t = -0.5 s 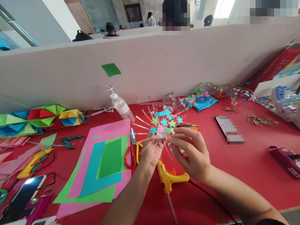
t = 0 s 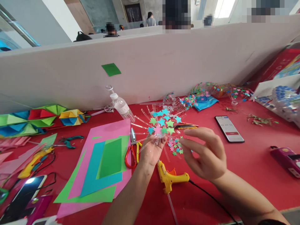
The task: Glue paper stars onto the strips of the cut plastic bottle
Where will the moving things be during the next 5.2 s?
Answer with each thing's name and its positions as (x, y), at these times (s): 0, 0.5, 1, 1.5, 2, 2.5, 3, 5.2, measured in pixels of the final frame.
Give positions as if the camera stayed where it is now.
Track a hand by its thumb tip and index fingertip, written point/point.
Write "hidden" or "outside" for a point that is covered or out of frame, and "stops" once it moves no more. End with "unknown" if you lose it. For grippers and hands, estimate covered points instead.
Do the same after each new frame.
right hand: (186, 145)/(180, 143) (174, 141)/(174, 140) (172, 142)/(168, 146) (171, 143)/(170, 144) (173, 145)/(173, 147) (174, 141)/(172, 145) (173, 145)/(171, 146) (174, 144)/(171, 145)

